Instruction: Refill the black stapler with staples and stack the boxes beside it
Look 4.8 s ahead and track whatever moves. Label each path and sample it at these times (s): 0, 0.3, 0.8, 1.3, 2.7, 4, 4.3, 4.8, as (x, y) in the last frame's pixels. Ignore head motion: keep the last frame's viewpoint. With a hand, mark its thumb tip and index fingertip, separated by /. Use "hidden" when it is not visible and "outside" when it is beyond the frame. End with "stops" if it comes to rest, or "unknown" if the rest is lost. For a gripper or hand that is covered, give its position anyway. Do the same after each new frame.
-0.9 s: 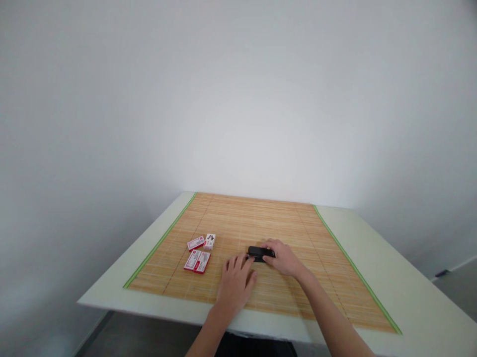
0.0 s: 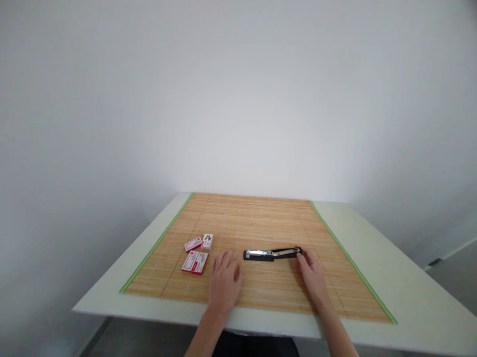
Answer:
red and white staple box: (200, 263) (207, 262) (264, 275) stops
red and white staple box: (191, 261) (198, 256) (202, 260) stops
strip of silver staples: hidden hidden hidden hidden (271, 274) (256, 259) stops
left hand: (236, 267)/(241, 256) (209, 265)/(209, 256) (260, 287)/(259, 265) (257, 287)/(255, 269) (250, 287)/(247, 272) (252, 269)/(252, 259) stops
right hand: (300, 253)/(297, 247) (302, 254)/(301, 247) (292, 274)/(290, 274) (280, 271)/(277, 277) (275, 278)/(272, 274) (261, 260)/(260, 259) (260, 261)/(259, 260) (262, 266)/(262, 265)

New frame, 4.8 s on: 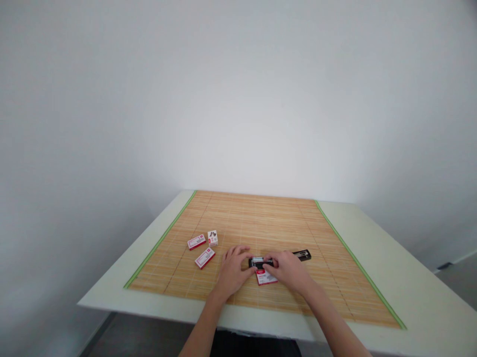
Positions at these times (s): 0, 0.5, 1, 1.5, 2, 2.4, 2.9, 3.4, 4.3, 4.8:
black stapler: (276, 261) (279, 261) (260, 259) (282, 266) (278, 269) (271, 271) stops
red and white staple box: (267, 278) (267, 278) (267, 278) (268, 280) (253, 279) (261, 279) (261, 280) (261, 280) hidden hidden
red and white staple box: (196, 242) (196, 242) (196, 242) (196, 242) (196, 242) (196, 242) (196, 242) (217, 253) (261, 277) (261, 277)
red and white staple box: (205, 258) (205, 258) (205, 258) (205, 258) (205, 258) (205, 258) (205, 258) (205, 258) (205, 258) (223, 264)
left hand: (256, 269)/(256, 259) (256, 270)/(256, 258) (257, 269)/(257, 259) (269, 292)/(271, 261) (262, 301)/(258, 270) (270, 302)/(264, 271) (202, 244)/(196, 235) unknown
right hand: (266, 266)/(266, 265) (305, 254)/(304, 253) (256, 264)/(254, 257) (280, 257)/(283, 249) (279, 269)/(275, 269) (272, 273)/(268, 269) (275, 271)/(272, 266) stops

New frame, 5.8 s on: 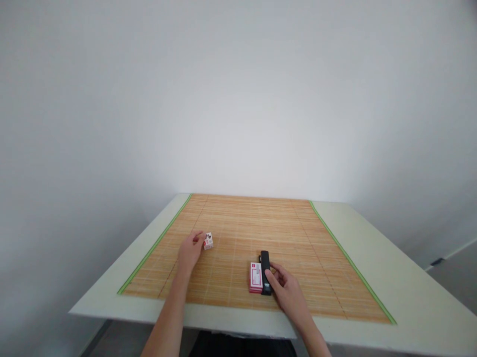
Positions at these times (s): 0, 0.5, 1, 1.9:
black stapler: (265, 273) (265, 272) (265, 272) (319, 263)
red and white staple box: (256, 276) (256, 276) (256, 276) (312, 267)
small white printed box: (208, 240) (253, 255) (254, 256) (303, 249)
left hand: (206, 234)/(206, 232) (250, 249)/(250, 247) (249, 257)/(251, 251) (306, 269)/(308, 255)
right hand: (269, 271)/(267, 264) (271, 284)/(275, 267) (265, 297)/(268, 269) (321, 284)/(318, 264)

